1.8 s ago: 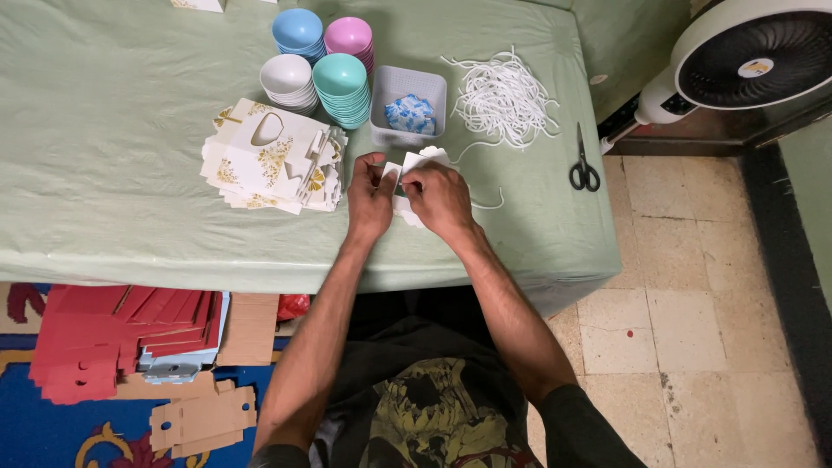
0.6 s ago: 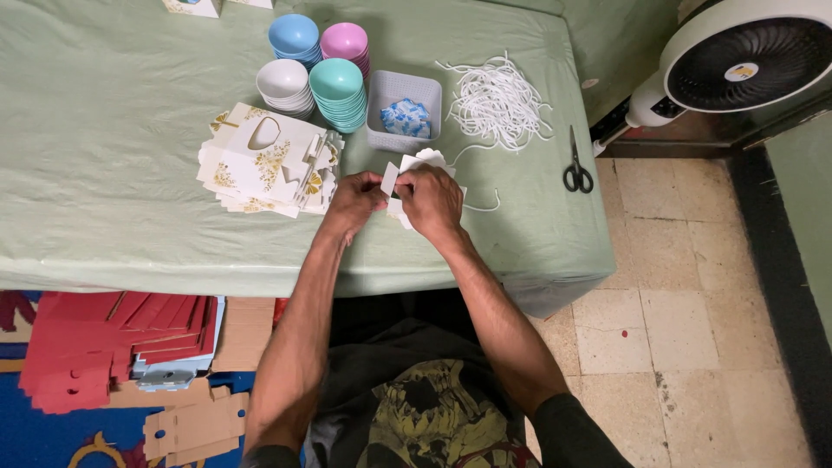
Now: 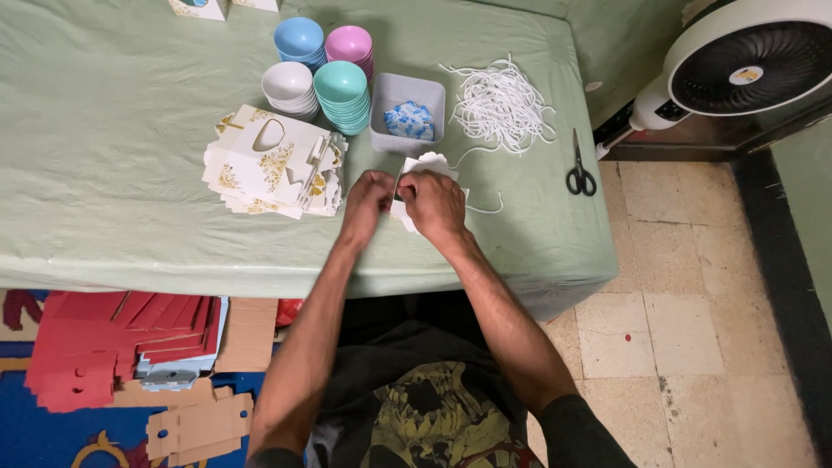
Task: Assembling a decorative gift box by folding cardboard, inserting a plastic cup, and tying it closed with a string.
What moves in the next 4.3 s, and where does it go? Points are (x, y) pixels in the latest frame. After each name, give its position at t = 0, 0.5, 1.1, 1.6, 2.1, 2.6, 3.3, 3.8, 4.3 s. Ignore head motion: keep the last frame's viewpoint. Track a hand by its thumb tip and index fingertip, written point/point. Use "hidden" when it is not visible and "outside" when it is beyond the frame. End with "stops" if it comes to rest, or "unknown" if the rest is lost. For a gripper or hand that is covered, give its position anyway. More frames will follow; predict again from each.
white string: (484, 211) (486, 212) (490, 212) (490, 214) (489, 212) (489, 215) (490, 215) (397, 192) (392, 187)
left hand: (388, 183)/(394, 185) (374, 179)/(386, 197) (381, 196)/(396, 189) (413, 194)/(403, 191) (386, 184)/(397, 191) (379, 189)/(395, 185) (392, 188)/(398, 183) (396, 191)/(398, 193) (383, 183)/(382, 187)

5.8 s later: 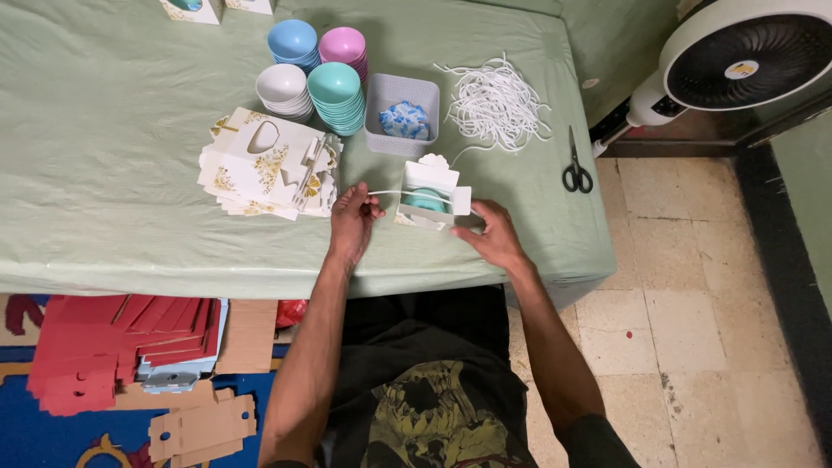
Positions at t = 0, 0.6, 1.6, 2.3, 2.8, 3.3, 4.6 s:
white string: (411, 194) (420, 196) (418, 197) (419, 197) (428, 200) stops
left hand: (362, 182)/(367, 199) (355, 180)/(361, 200) (351, 185)/(353, 206) (348, 190)/(349, 207) (407, 224)/(395, 187) (395, 216)/(398, 203) (418, 236)/(392, 179)
right hand: (453, 230)/(456, 206) (485, 206)/(485, 208) (489, 196)/(488, 200) (487, 196)/(487, 198) (439, 231)/(459, 184) (445, 225)/(462, 186) (495, 203)/(500, 165)

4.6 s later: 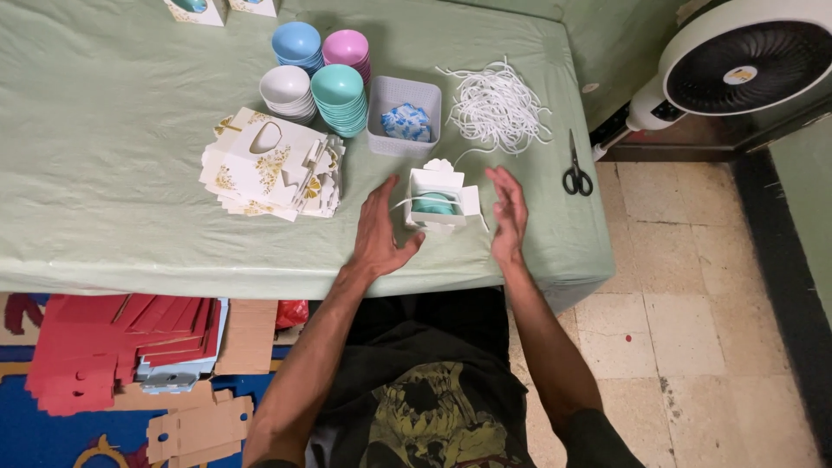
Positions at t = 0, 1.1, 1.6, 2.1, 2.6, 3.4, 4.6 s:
white string: (429, 198) (429, 198) (429, 198) (408, 193) (419, 196) stops
left hand: (419, 237)/(394, 180) (426, 232)/(417, 198) (410, 211)/(414, 196) (407, 197)/(415, 190) (423, 199)/(420, 196) (417, 199)/(415, 199) (415, 197)/(414, 199)
right hand: (495, 205)/(501, 167) (467, 207)/(458, 196) (452, 211)/(477, 176) (449, 202)/(451, 195) (457, 200)/(443, 192) (453, 202)/(445, 210) (444, 206)/(446, 219)

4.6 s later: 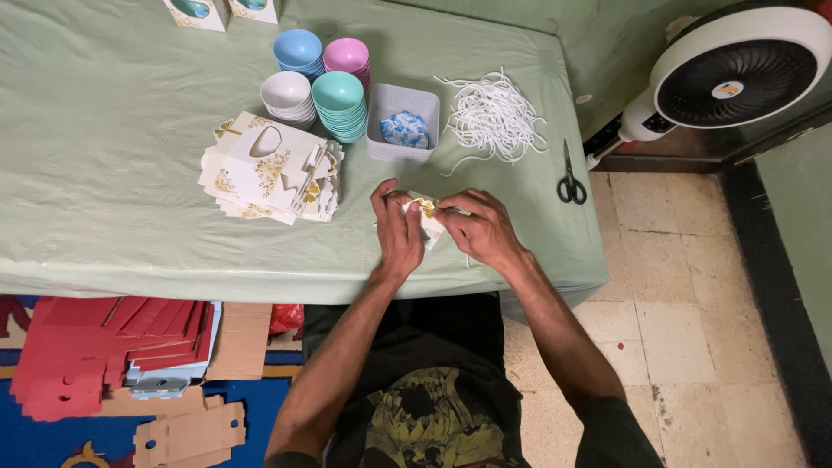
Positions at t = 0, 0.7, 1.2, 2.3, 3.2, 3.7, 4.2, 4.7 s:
white string: (413, 202) (467, 259) (468, 260) (416, 200) hidden hidden hidden hidden
left hand: (413, 203)/(412, 205) (411, 204)/(410, 207) (412, 204)/(410, 207) (426, 199)/(420, 198) (422, 198)/(421, 201) (426, 213)/(420, 216) stops
right hand: (441, 213)/(443, 225) (441, 218)/(435, 224) (442, 218)/(435, 224) (448, 218)/(435, 221) (441, 231)/(434, 226) (431, 229)/(437, 224) (438, 223)/(446, 223) (437, 222)/(444, 219)

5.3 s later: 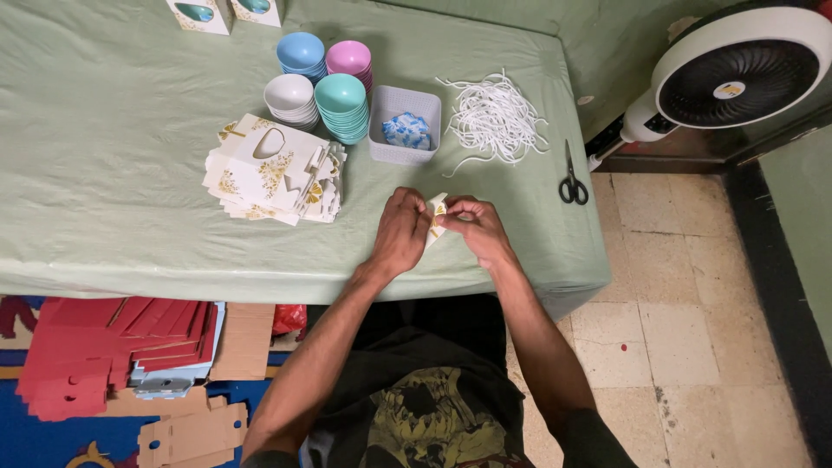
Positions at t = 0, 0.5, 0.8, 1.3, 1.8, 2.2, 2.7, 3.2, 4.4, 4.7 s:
white string: hidden hidden hidden hidden (422, 195) (421, 196) (420, 193) (422, 194) (409, 198) (403, 194)
left hand: (428, 211)/(422, 213) (424, 209)/(420, 211) (430, 210)/(423, 214) (431, 217)/(419, 222) (428, 218)/(419, 227) (428, 220)/(419, 231) (429, 217)/(418, 222) (424, 216)/(416, 214) (399, 219)/(414, 215) (399, 220)/(404, 208)
right hand: (436, 221)/(442, 219) (434, 217)/(440, 212) (433, 207)/(437, 208) (434, 208)/(440, 207) (435, 209)/(440, 207) (434, 210)/(442, 208) (435, 213)/(441, 210) (437, 213)/(444, 194) (434, 202)/(426, 189) (436, 201)/(427, 190)

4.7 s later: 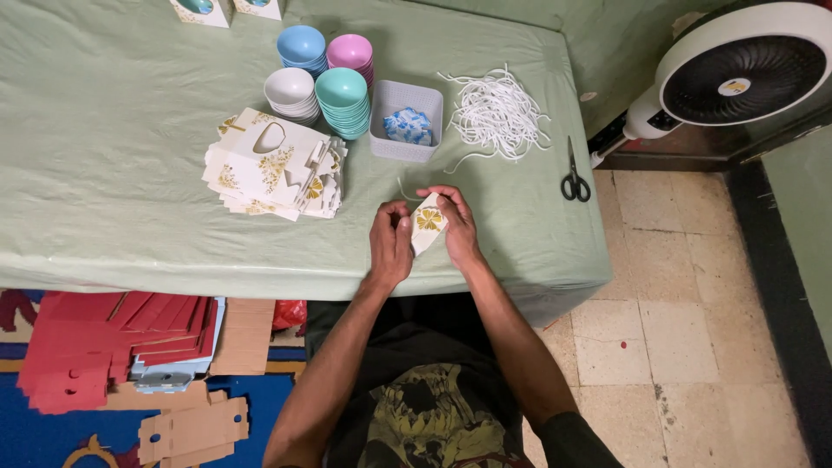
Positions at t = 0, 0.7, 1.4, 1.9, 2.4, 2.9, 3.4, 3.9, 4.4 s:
white string: (404, 191) hidden hidden hidden hidden (465, 208) (458, 223) (432, 221) (438, 220)
left hand: (401, 217)/(405, 205) (426, 225)/(411, 201) (418, 221)/(410, 193) (411, 219)/(409, 193) (406, 218)/(410, 196) (405, 218)/(412, 196) (405, 219)/(404, 194) (426, 231)/(413, 208) (384, 213)/(399, 204)
right hand: (437, 198)/(428, 187) (451, 206)/(441, 196) (445, 216)/(446, 199) (424, 228)/(435, 205) (439, 222)/(433, 206) (484, 218)/(482, 192) (456, 228)/(456, 224) (472, 226)/(469, 219) (478, 227)/(477, 216)

